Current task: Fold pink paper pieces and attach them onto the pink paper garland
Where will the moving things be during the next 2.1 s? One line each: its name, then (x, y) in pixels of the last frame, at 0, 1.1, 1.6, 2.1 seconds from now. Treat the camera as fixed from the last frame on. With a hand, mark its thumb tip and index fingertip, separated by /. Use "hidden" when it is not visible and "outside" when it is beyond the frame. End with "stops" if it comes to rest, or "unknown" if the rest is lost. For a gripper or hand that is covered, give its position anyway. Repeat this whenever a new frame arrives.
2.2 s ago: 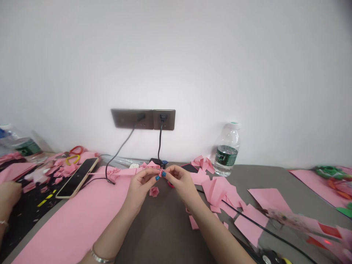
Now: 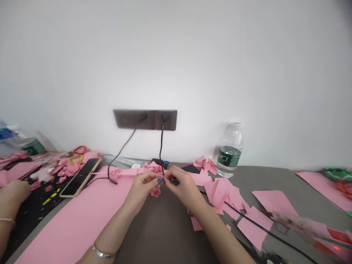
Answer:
right hand: (168, 179)/(166, 183) (168, 178)/(166, 185) (167, 181)/(165, 186) (164, 179)/(160, 174)

